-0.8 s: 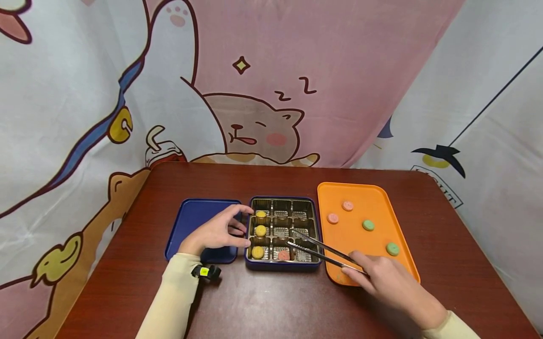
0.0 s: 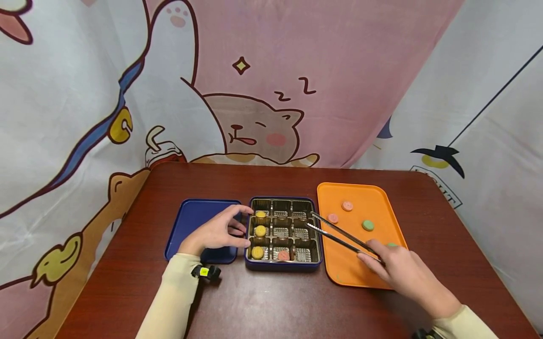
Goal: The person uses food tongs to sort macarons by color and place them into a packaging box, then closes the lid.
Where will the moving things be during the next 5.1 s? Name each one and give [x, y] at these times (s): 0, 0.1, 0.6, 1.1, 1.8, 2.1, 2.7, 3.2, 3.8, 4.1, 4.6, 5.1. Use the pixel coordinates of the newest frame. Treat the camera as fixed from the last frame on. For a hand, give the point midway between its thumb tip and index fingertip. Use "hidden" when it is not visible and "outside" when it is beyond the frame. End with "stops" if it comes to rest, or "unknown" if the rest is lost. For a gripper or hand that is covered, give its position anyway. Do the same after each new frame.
metal food tongs: [346, 240] [349, 238] [358, 236] [361, 236] [361, 237] [361, 237] [362, 238] [362, 238] [361, 233] [360, 231] [353, 234] [335, 237]
pink macaron: [333, 218] [333, 218] [333, 218] [333, 218] [333, 218] [333, 218] [333, 217] [333, 217] [333, 213] [331, 211] [321, 213] [304, 218]
right hand: [370, 258] [372, 257] [380, 254] [384, 253] [382, 253] [382, 252] [382, 252] [381, 252] [383, 250] [382, 250] [376, 252] [359, 253]

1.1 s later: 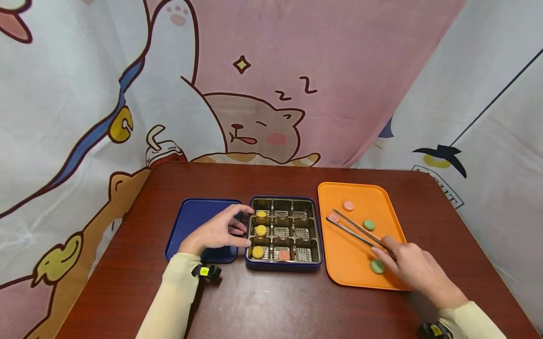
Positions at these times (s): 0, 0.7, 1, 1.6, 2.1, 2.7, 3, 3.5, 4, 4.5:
metal food tongs: [362, 236] [362, 237] [362, 237] [363, 238] [363, 238] [362, 233] [361, 231] [353, 234] [336, 237] [318, 241]
pink macaron: [333, 218] [333, 218] [333, 218] [334, 217] [334, 217] [333, 213] [332, 211] [322, 213] [304, 218] [285, 224]
right hand: [385, 253] [383, 253] [383, 252] [383, 252] [382, 252] [384, 251] [384, 250] [377, 252] [360, 253] [344, 256]

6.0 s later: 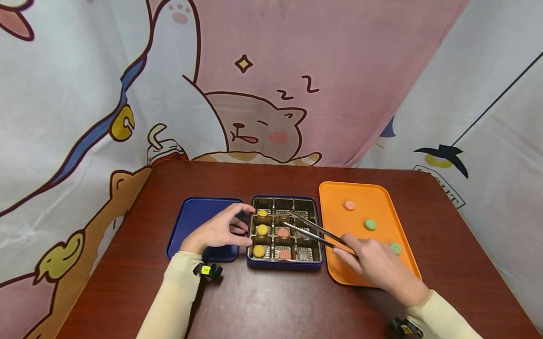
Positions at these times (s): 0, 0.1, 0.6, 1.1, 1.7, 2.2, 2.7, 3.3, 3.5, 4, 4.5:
metal food tongs: [322, 236] [323, 235] [336, 226] [348, 219] [359, 219] [367, 219] [372, 222] stops
right hand: [346, 252] [348, 251] [359, 244] [369, 236] [381, 238] [388, 238] [391, 238] stops

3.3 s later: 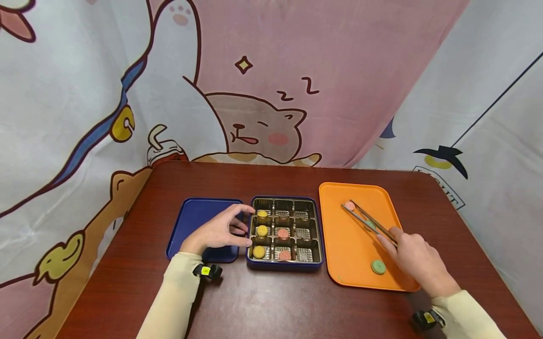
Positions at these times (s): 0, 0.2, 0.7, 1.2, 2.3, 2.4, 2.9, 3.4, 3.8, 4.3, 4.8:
metal food tongs: [372, 224] [372, 224] [371, 225] [372, 225] [355, 221] [352, 221] [334, 222] [318, 223] stops
pink macaron: [349, 205] [349, 205] [348, 205] [348, 204] [330, 199] [327, 199] [307, 201] [290, 202] [286, 205] [284, 215] [284, 215]
right hand: [391, 241] [391, 242] [390, 242] [390, 242] [376, 237] [373, 237] [356, 240] [341, 239] stops

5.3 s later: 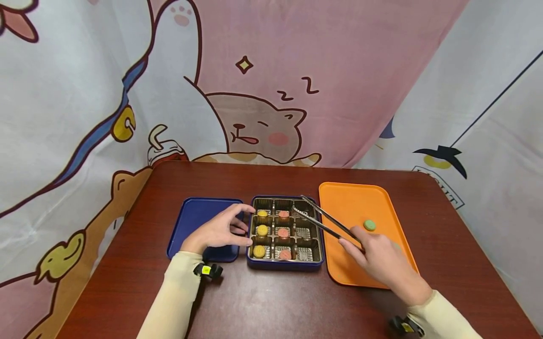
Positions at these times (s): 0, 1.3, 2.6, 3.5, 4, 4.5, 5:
metal food tongs: [330, 225] [385, 237] [395, 246] [395, 246] [393, 244] [384, 242] [367, 247]
green macaron: [370, 225] [370, 225] [369, 224] [368, 223] [367, 220] [355, 216] [336, 224]
right hand: [354, 243] [407, 257] [416, 264] [414, 264] [414, 262] [405, 262] [388, 266]

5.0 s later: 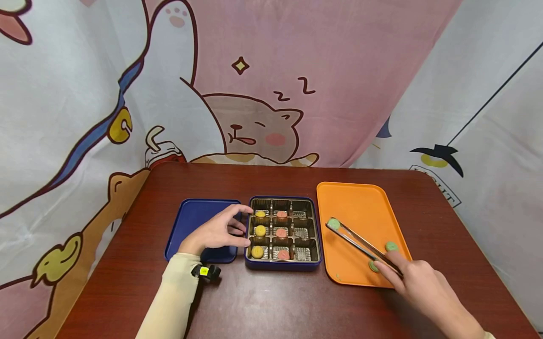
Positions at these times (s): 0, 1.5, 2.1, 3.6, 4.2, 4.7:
metal food tongs: [365, 247] [340, 266] [346, 266] [399, 269] [412, 280] [415, 282]
green macaron: [333, 223] [305, 252] stops
right hand: [385, 265] [367, 284] [372, 283] [424, 288] [438, 298] [442, 303]

